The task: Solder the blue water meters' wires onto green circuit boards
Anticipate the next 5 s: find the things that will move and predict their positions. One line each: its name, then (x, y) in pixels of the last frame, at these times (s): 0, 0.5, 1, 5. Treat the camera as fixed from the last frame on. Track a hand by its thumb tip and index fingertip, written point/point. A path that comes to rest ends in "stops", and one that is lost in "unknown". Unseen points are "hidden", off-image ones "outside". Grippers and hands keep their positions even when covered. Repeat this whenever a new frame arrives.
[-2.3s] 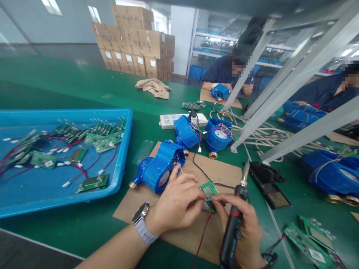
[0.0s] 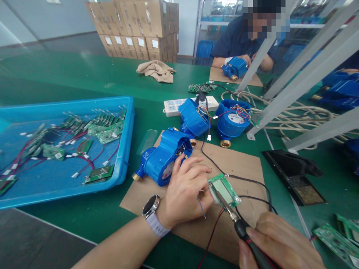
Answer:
black and red soldering iron: (242, 229) (240, 228) (274, 212) (244, 226)
right hand: (244, 233)/(244, 241) (242, 234)/(241, 236) (252, 221)/(257, 212) (249, 231)/(249, 235)

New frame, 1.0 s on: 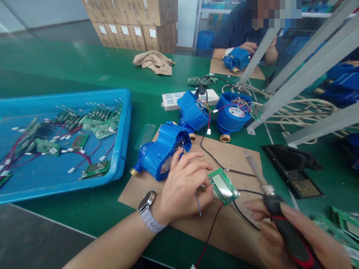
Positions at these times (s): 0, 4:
black and red soldering iron: (274, 206) (243, 220)
right hand: (251, 215)/(256, 206) (248, 225)/(249, 229)

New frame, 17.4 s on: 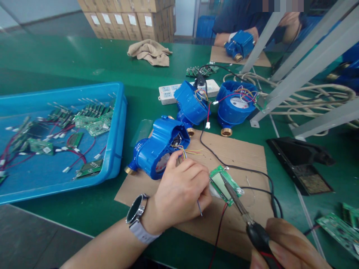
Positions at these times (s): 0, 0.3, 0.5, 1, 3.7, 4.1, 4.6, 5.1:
black and red soldering iron: hidden hidden (277, 224) (243, 216) (247, 236) (241, 233) (239, 232) (239, 232)
left hand: (206, 183)/(208, 186) (206, 183)/(206, 187) (208, 186)/(206, 186) (204, 190)/(206, 190) (203, 182)/(203, 189) stops

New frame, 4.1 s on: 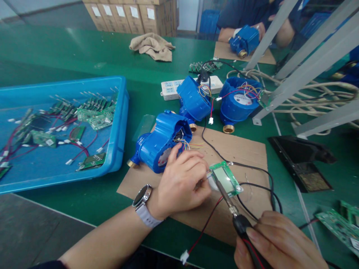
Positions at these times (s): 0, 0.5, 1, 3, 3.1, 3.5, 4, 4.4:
black and red soldering iron: (241, 225) (239, 224) (239, 223) hidden (291, 207) (258, 204) (248, 198) (244, 195)
green circuit board with LCD and red lead: (225, 180) (225, 180) (225, 180) (225, 180) (225, 180) (226, 183) (227, 179) (230, 175)
left hand: (205, 176)/(205, 183) (205, 176)/(205, 182) (205, 176)/(204, 182) (204, 176)/(205, 182) (204, 176)/(205, 182) (207, 179)/(207, 173) (175, 157)/(185, 156) (184, 149)/(190, 147)

